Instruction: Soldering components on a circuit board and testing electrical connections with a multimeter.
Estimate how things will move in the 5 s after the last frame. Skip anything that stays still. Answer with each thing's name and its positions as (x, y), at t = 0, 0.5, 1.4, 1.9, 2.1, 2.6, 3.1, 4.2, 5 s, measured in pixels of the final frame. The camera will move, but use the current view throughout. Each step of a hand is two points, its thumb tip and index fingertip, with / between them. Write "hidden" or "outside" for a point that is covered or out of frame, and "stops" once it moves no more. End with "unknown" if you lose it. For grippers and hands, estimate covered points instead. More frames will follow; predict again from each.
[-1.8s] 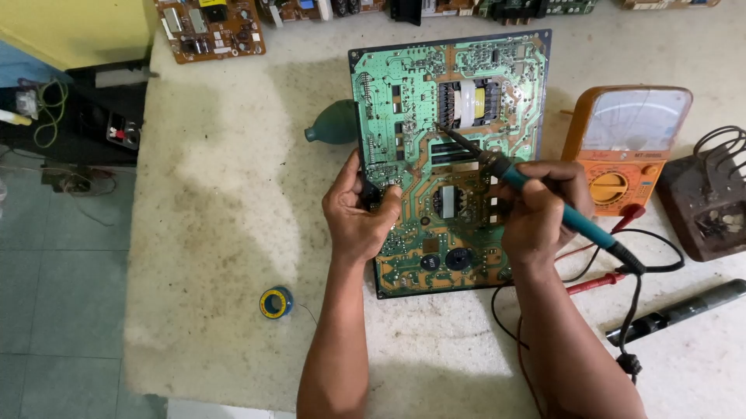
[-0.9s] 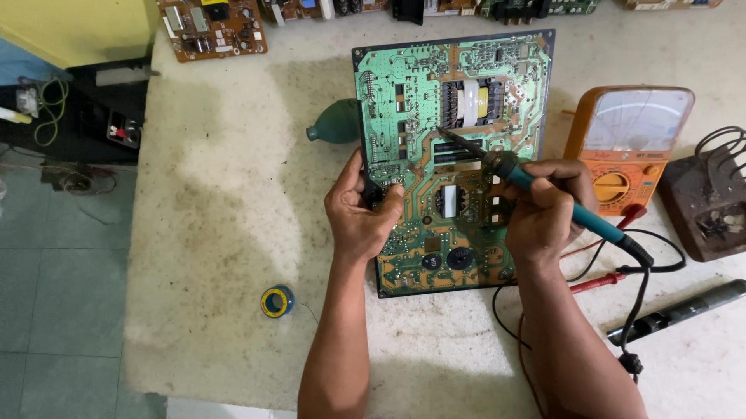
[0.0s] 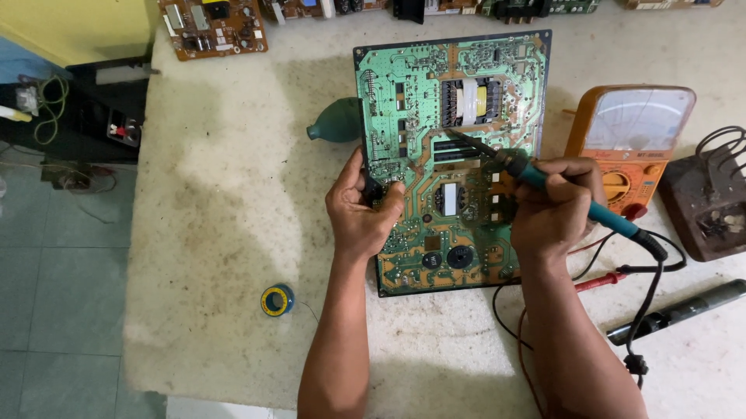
teal soldering iron: (555, 191) (549, 191) (548, 190) (548, 191) (548, 191) (548, 190) (546, 192) (538, 194) (538, 193)
right hand: (556, 185)/(548, 172) (546, 181)/(536, 169) (546, 181)/(535, 168) (545, 182)/(534, 168) (544, 181)/(535, 169) (543, 183)/(533, 169) (543, 186)/(533, 172) (528, 185)/(518, 172) (528, 187)/(518, 172)

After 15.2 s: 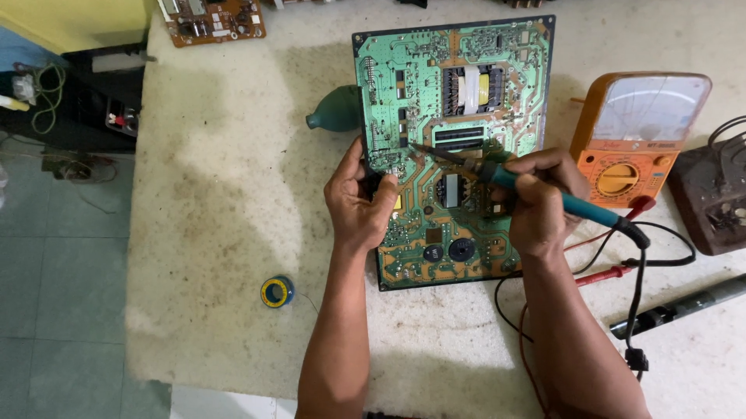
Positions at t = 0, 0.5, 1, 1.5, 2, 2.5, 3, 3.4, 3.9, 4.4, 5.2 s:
large green circuit board: (453, 154) (456, 162) (433, 162) (434, 161) (438, 157) (439, 159) (441, 163) (449, 168) (445, 171) (445, 167) (449, 173)
teal soldering iron: (529, 187) (535, 290) outside outside outside outside stops
left hand: (396, 180)/(372, 132) (403, 175)/(365, 135) (394, 171)/(364, 143) (392, 168)/(367, 137) (396, 167)/(371, 139) (398, 167)/(374, 144) (401, 171)/(373, 136) (406, 178)/(378, 137) (410, 169)/(368, 133) (409, 172)/(371, 136) (403, 173)/(374, 138)
right hand: (523, 179)/(512, 170) (517, 302)/(511, 276) outside/(714, 405) outside outside outside (623, 337)/(622, 311) (620, 338)/(625, 319) (647, 346)/(636, 334) (640, 317)/(645, 307) (604, 295)/(664, 283)

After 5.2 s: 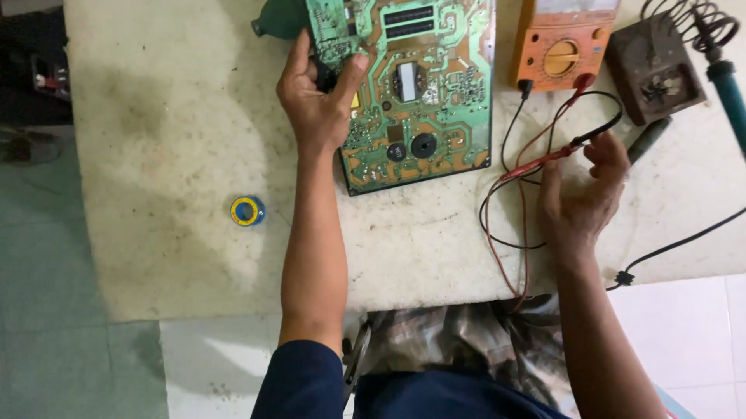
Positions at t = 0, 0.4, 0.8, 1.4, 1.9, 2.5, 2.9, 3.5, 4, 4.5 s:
left hand: (359, 58)/(326, 25) (360, 60)/(313, 23) (359, 60)/(314, 23) (357, 61)/(307, 28) (359, 60)/(313, 22) (359, 60)/(313, 22) (357, 61)/(307, 27) (358, 59)/(312, 24) stops

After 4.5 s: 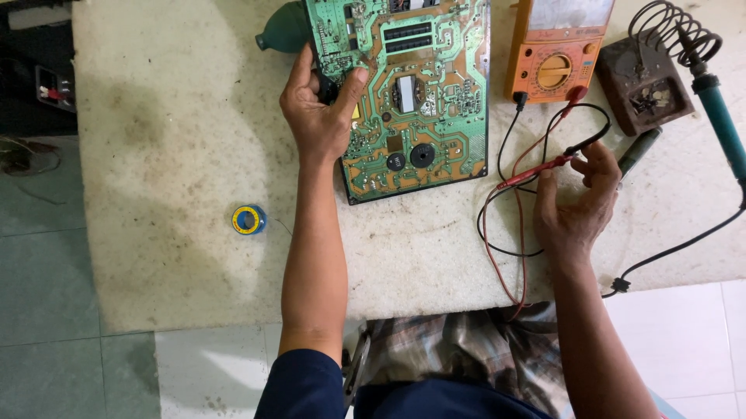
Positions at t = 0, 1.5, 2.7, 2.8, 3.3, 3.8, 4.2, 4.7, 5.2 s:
large green circuit board: (403, 70) (425, 110) (435, 115) stops
red multimeter probe: (533, 172) (533, 172) (541, 180) (555, 177) (553, 280) outside (534, 409) (584, 379) (582, 354)
black multimeter probe: (583, 144) (583, 144) (575, 149) (573, 149) (572, 227) (440, 403) (425, 395) (384, 362) (353, 314)
left hand: (359, 72)/(318, 37) (386, 107)/(347, 89) (386, 199)/(365, 177) (382, 205)/(364, 180) (405, 257)/(397, 237) (449, 407)/(460, 391) (425, 402)/(422, 383) (406, 353)/(391, 353) (382, 299)/(364, 294)
right hand: (547, 171)/(591, 147) (549, 173)/(601, 143) (545, 170)/(546, 170) (557, 168)/(552, 158) (537, 234)/(545, 238) outside/(458, 394) (479, 382)/(465, 372) (543, 351)/(514, 339) (540, 330)/(525, 311)

